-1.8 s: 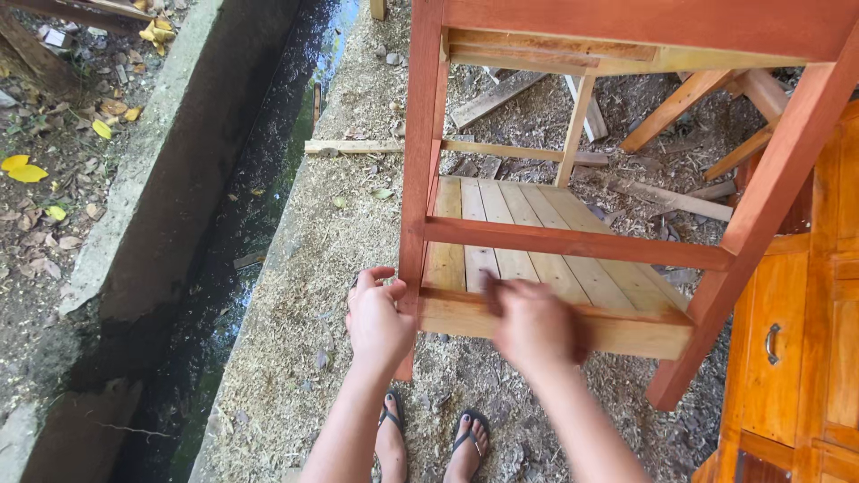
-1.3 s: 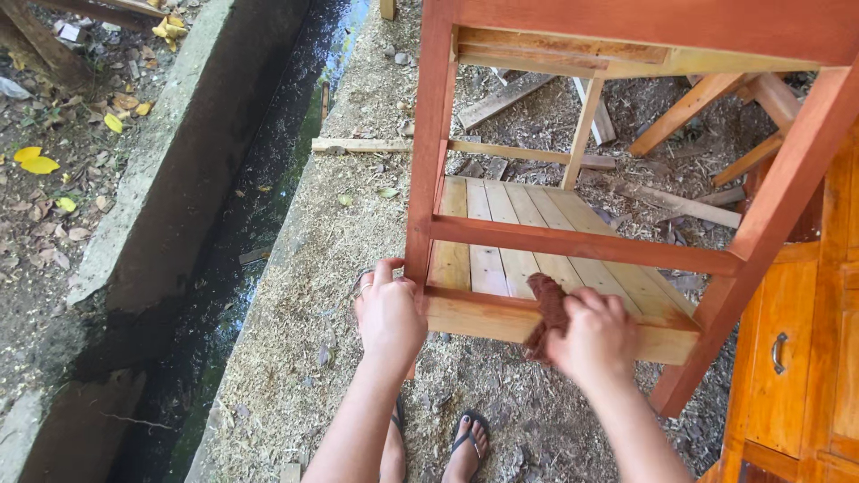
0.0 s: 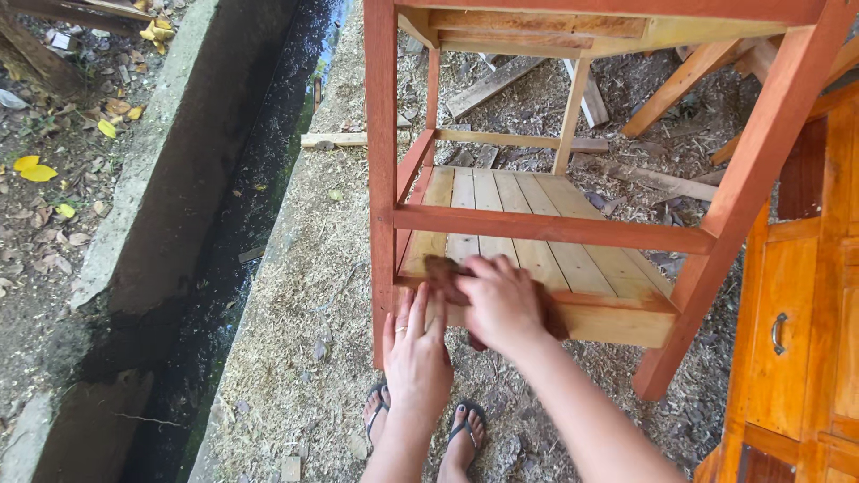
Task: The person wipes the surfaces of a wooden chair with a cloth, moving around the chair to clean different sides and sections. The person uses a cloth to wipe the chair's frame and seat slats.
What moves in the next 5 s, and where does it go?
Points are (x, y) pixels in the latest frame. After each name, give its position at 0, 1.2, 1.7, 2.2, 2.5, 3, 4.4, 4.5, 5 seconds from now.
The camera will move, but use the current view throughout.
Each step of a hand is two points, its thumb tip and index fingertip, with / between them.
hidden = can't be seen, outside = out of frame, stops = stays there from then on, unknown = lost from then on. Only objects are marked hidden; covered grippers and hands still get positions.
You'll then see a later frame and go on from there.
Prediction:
reddish-brown cloth: (483, 288) (579, 310) (569, 311) (601, 321) (532, 294) (631, 350) (614, 341) (600, 347) (602, 344)
left hand: (433, 345)/(440, 294) (438, 342)/(444, 291) (529, 288)/(529, 281) (525, 285)/(525, 255) (521, 287)/(524, 260) (521, 290)/(521, 265) (515, 292)/(516, 274) stops
right hand: (479, 305)/(461, 288) (596, 336)/(586, 305) (586, 349)/(578, 306) (618, 350)/(615, 314) (540, 329)/(540, 320) (633, 348)/(649, 318) (608, 345)/(647, 309) (589, 365)/(619, 317) (598, 362)/(616, 318)

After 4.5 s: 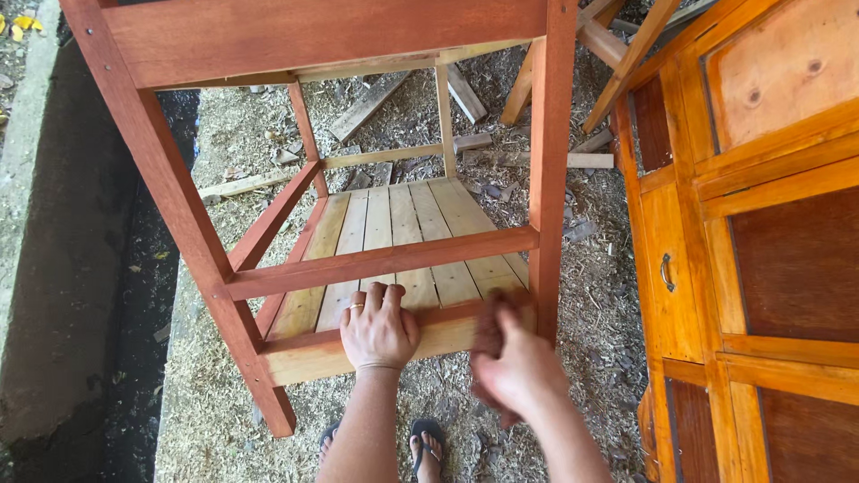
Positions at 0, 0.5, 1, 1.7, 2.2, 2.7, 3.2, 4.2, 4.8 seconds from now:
reddish-brown cloth: (489, 342) (492, 337) (472, 337) (488, 337) (282, 368) (407, 335) (313, 380) (317, 341) (306, 332)
left hand: (401, 311)/(400, 294) (401, 312)/(400, 294) (400, 308)/(400, 290) (400, 307)/(405, 282) (245, 420)/(243, 391) (257, 407)/(237, 368) (233, 411)/(231, 367) (284, 419)/(292, 403) (246, 396)/(255, 371)
right hand: (480, 364)/(501, 308) (489, 357)/(501, 308) (463, 357)/(472, 308) (484, 351)/(498, 291) (277, 396)/(292, 323) (401, 368)/(404, 311) (326, 409)/(319, 339) (317, 366)/(314, 364) (278, 354)/(290, 347)

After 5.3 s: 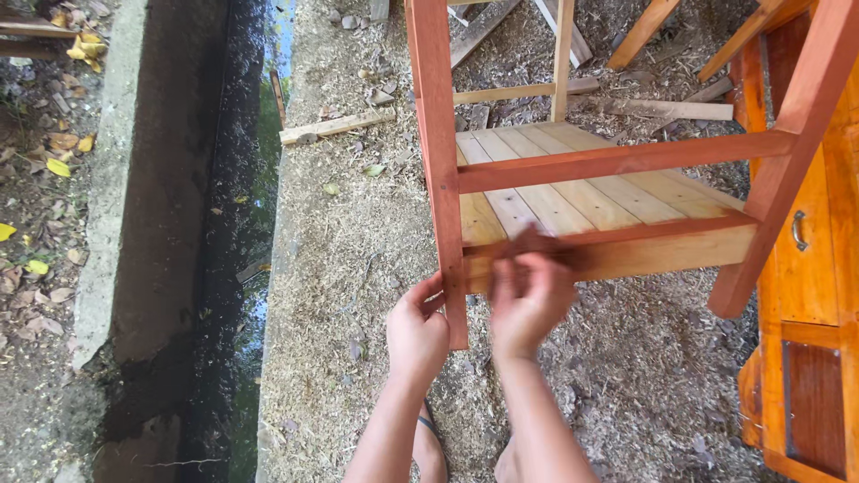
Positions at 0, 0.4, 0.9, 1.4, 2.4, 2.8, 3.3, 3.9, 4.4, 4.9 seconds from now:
reddish-brown cloth: (529, 251) (510, 253) (491, 259) (489, 255) (489, 256) (499, 257) (487, 259) (536, 248) (525, 272) (625, 249)
left hand: (431, 315)/(442, 275) (432, 307)/(443, 275) (435, 306)/(440, 276) (431, 302)/(435, 273) (441, 303)/(437, 271) (431, 308)/(439, 270) (430, 317)/(440, 273) (414, 327)/(424, 281) (395, 309)/(411, 268) (488, 295)/(508, 258)
right hand: (487, 261)/(510, 262) (492, 259)/(511, 225) (471, 268)/(490, 254) (471, 277)/(500, 249) (466, 289)/(490, 244) (480, 291)/(496, 241) (476, 302)/(486, 248) (525, 262)/(539, 247) (483, 267)/(488, 255) (601, 263)/(615, 253)

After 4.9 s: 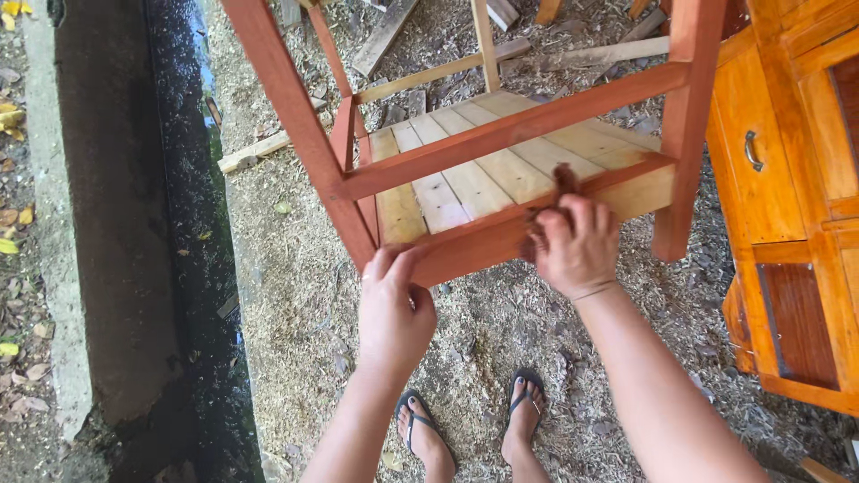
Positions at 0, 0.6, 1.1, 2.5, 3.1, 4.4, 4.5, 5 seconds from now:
reddish-brown cloth: (553, 208) (651, 199) (647, 176) (590, 212) (629, 261) (623, 223) (627, 221) (652, 304)
left hand: (411, 287)/(423, 245) (515, 239)/(517, 203) (516, 187)/(508, 166) (507, 190)/(494, 179) (508, 193)/(494, 178) (510, 201)/(494, 174) stops
right hand: (534, 227)/(542, 215) (675, 177)/(694, 175) (616, 176)/(644, 175) (583, 213)/(593, 212) (640, 204)/(648, 209) (651, 147)/(656, 157) (651, 147)/(660, 150) (674, 225)/(673, 234)

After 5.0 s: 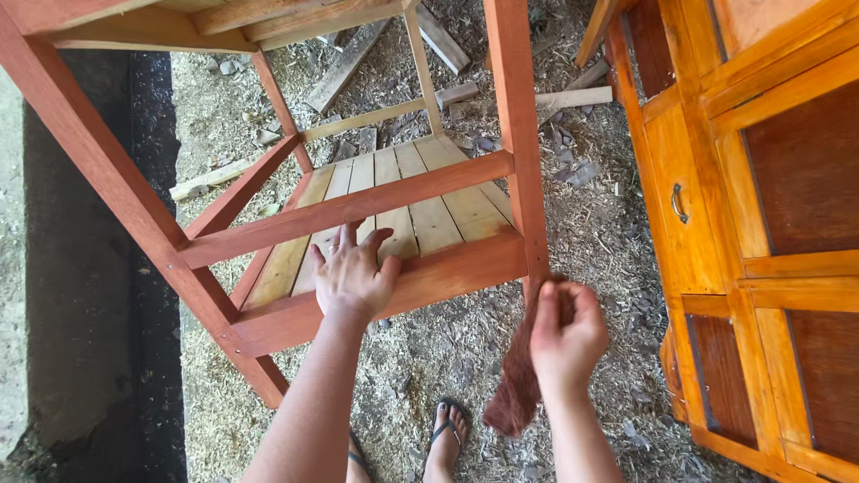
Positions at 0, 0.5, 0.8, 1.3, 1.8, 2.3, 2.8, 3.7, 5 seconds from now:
reddish-brown cloth: (523, 369) (511, 249) (392, 293) (515, 294) (425, 350) (374, 391) (383, 328) (418, 364) (286, 326)
left hand: (391, 260)/(385, 229) (395, 257)/(395, 228) (362, 272)/(381, 245) (349, 275)/(356, 248) (344, 281)/(349, 255) (341, 283)/(339, 254) (343, 286)/(343, 256) (339, 284)/(341, 261) (163, 364)/(165, 336)
right hand: (548, 292)/(549, 300) (511, 251)/(528, 242) (350, 313)/(373, 288) (514, 279)/(525, 285) (473, 322)/(466, 319) (431, 327)/(438, 329) (363, 335)/(371, 333) (475, 295)/(486, 295) (273, 347)/(271, 336)

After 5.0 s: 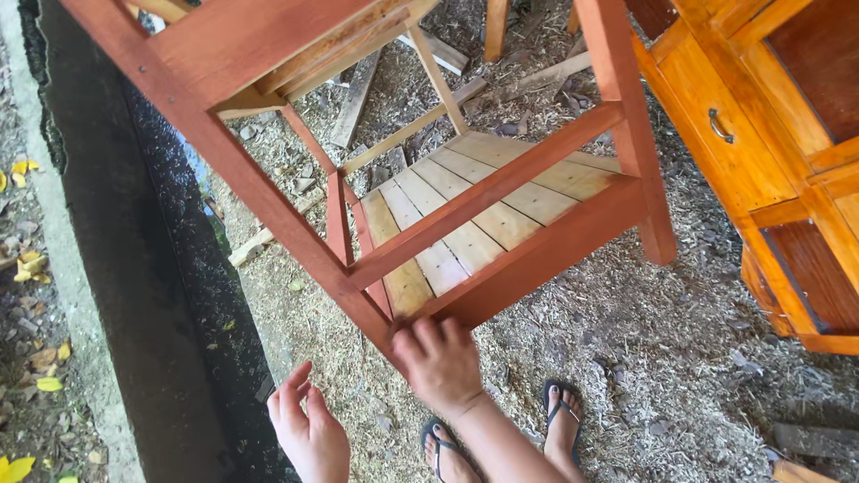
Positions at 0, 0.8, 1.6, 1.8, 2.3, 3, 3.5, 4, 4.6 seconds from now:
reddish-brown cloth: (413, 326) (653, 184) (417, 326) (406, 357) (302, 248) (421, 393) (361, 265) (401, 278) (583, 112)
left hand: (313, 393)/(306, 366) (382, 381)/(370, 355) (353, 401)/(350, 378) (346, 401)/(341, 380) (346, 375)/(341, 355) (347, 374)/(341, 353) (375, 344)/(370, 324) (381, 311)/(379, 293) (410, 245)/(405, 224)
right hand: (408, 349)/(404, 338) (666, 163)/(677, 164) (393, 365)/(389, 344) (411, 379)/(403, 366) (264, 201)/(264, 190) (434, 398)/(429, 382) (367, 229)/(365, 198) (371, 274)/(354, 226) (579, 138)/(569, 95)

